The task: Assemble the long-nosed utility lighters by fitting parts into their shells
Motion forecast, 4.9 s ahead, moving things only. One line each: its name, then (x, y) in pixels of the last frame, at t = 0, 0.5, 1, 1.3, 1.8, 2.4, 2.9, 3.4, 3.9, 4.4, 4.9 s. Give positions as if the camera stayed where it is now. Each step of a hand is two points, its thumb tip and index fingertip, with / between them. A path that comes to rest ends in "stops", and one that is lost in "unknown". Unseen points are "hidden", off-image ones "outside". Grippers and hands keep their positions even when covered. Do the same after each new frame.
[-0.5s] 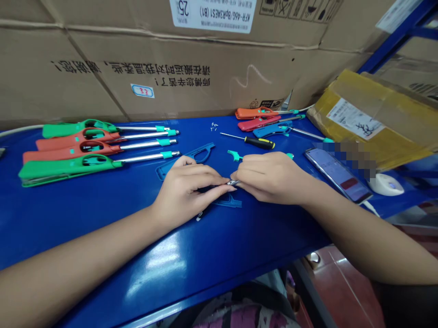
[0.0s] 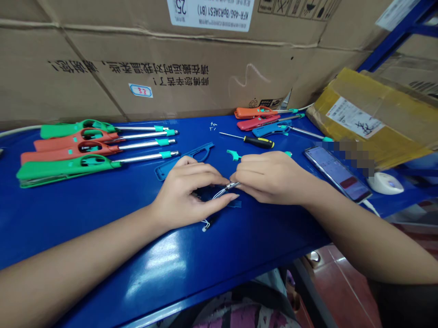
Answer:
left hand: (236, 196)/(231, 188) (229, 188)/(230, 193) (228, 187)/(230, 192) (232, 190)/(231, 191) (226, 185)/(229, 186) (229, 186)/(230, 183) (229, 185)/(228, 185) (232, 189)/(231, 189) (233, 194)/(230, 192) (235, 199)/(231, 192) (226, 191)/(228, 193)
right hand: (237, 180)/(241, 185) (238, 185)/(240, 189) (236, 187)/(239, 190) (236, 186)/(238, 190) (238, 184)/(240, 188) (237, 182)/(239, 183) (238, 178)/(238, 180) (238, 198)/(239, 190) (234, 193)/(242, 194) (234, 189)/(243, 190) (239, 186)/(248, 184)

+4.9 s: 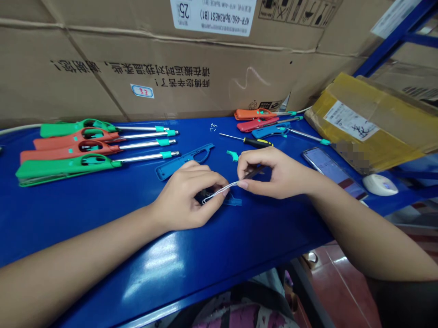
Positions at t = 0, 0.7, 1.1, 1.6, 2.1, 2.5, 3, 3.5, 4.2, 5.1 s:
lighter mechanism with black tank, wires and metal nozzle: (233, 184) (231, 190) (230, 192) (228, 192) (227, 190) (225, 194) (223, 193) (221, 194) (220, 194) (209, 200)
blue lighter shell half: (229, 200) (229, 200) (213, 194) (206, 201) (209, 198) (211, 197) (209, 197) (209, 198) hidden (194, 201)
left hand: (226, 191)/(228, 193) (211, 207)/(217, 186) (210, 201)/(216, 184) (222, 204)/(225, 193) (216, 198)/(225, 190) (216, 203)/(220, 188) (216, 200)/(221, 189) (215, 199)/(219, 189) (216, 200)/(219, 190) (184, 203)/(190, 199)
right hand: (239, 186)/(248, 184) (231, 194)/(238, 196) (232, 193)/(239, 196) (229, 193)/(235, 195) (229, 194)/(235, 195) (229, 197)/(233, 197) (232, 195)/(234, 197) (229, 192)/(227, 201) (234, 193)/(229, 199) (221, 191)/(209, 194)

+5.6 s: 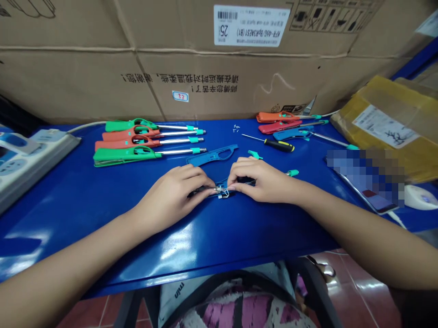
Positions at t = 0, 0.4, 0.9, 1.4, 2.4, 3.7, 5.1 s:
lighter mechanism with black tank, wires and metal nozzle: (226, 190) (222, 191) (226, 189) (229, 191) (231, 190) (245, 190) (237, 191)
blue lighter shell half: (220, 190) (220, 190) (220, 190) (220, 190) (220, 190) (235, 186) (229, 186)
left hand: (214, 192)/(216, 189) (214, 192)/(216, 190) (214, 194)/(220, 191) (213, 198)/(223, 194) (218, 195)/(227, 192) (214, 190)/(228, 183) (205, 192)/(232, 190)
right hand: (230, 188)/(233, 192) (232, 199)/(225, 196) (229, 189)/(229, 190) (230, 178)/(223, 182) (231, 178)/(224, 180) (254, 172)/(254, 176) (242, 190)/(242, 191)

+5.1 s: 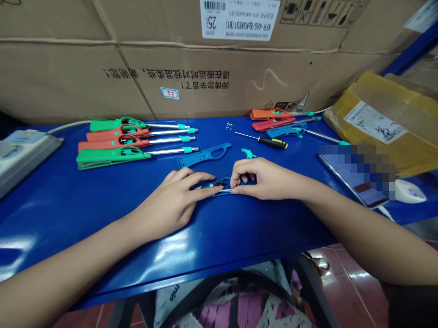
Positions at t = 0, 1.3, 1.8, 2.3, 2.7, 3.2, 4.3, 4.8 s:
lighter mechanism with black tank, wires and metal nozzle: (229, 191) (228, 191) (231, 191) (220, 191) (237, 187) (235, 184) (221, 189) (221, 190)
blue lighter shell half: (221, 186) (217, 188) (217, 186) (215, 187) (220, 184) (217, 181) (217, 202) (217, 202)
left hand: (196, 194)/(224, 190) (194, 198)/(221, 193) (198, 196)/(221, 192) (200, 197)/(222, 190) (194, 194)/(220, 188) (201, 193)/(216, 186) (213, 196)/(218, 189) (212, 196)/(216, 191)
right hand: (235, 190)/(234, 191) (229, 194)/(229, 201) (225, 195)/(225, 199) (228, 196)/(231, 201) (251, 175)/(246, 179) (249, 181)/(245, 185) (228, 191)/(221, 197) (227, 191)/(220, 197)

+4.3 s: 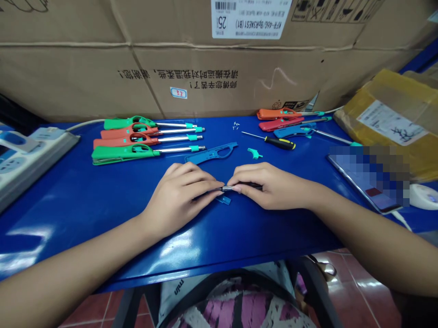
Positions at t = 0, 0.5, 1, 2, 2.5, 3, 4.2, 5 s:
lighter mechanism with black tank, wires and metal nozzle: (228, 188) (227, 189) (227, 194) (228, 191) (229, 192) (235, 190) (228, 197) (228, 197)
teal plastic trigger: (255, 153) (255, 153) (255, 153) (255, 153) (255, 153) (255, 153) (221, 181) (223, 183)
blue lighter shell half: (224, 199) (224, 199) (224, 199) (215, 184) (216, 184) (218, 184) (220, 192) (220, 192)
left hand: (219, 193)/(225, 187) (218, 193)/(222, 189) (221, 198)/(222, 196) (208, 193)/(216, 179) (212, 192)/(216, 174) (207, 189)/(208, 179) (215, 180)/(215, 181) (219, 189)/(220, 190)
right hand: (235, 189)/(228, 195) (234, 189)/(227, 195) (229, 198)/(230, 199) (237, 192)/(241, 191) (237, 196)/(241, 196) (254, 158)/(249, 146) (224, 192)/(219, 178) (225, 193)/(227, 185)

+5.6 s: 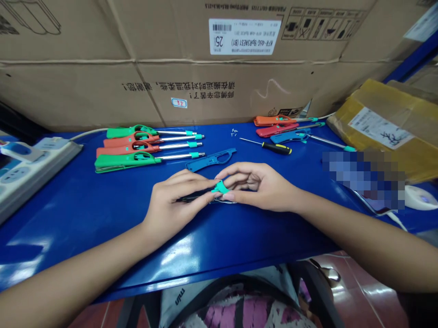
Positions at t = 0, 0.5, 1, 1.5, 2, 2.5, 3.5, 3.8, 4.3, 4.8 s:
lighter mechanism with black tank, wires and metal nozzle: (228, 201) (228, 201) (228, 201) (232, 201) (229, 200) (227, 198) (233, 198) (237, 196) stops
teal plastic trigger: (221, 188) (222, 184) (223, 186) (230, 180) (228, 192) (223, 190) (226, 191) (227, 189) (227, 189) (219, 188)
blue lighter shell half: (220, 198) (220, 198) (220, 198) (221, 195) (219, 195) (215, 194) (222, 192) (231, 189) (224, 189) (225, 188)
left hand: (218, 193)/(224, 187) (216, 189)/(219, 185) (215, 189)/(217, 186) (215, 204)/(216, 182) (215, 200)/(218, 188) (215, 200)/(220, 189) (217, 209)/(224, 189) (219, 215)/(225, 181) (213, 210)/(220, 183) (191, 203)/(214, 183)
right hand: (224, 196)/(220, 181) (228, 193)/(220, 181) (228, 193)/(217, 178) (235, 187)/(228, 176) (236, 197)/(228, 194) (230, 192)/(220, 189) (231, 189)/(234, 185) (252, 197)/(247, 185) (234, 191)/(237, 186) (250, 195)/(252, 193)

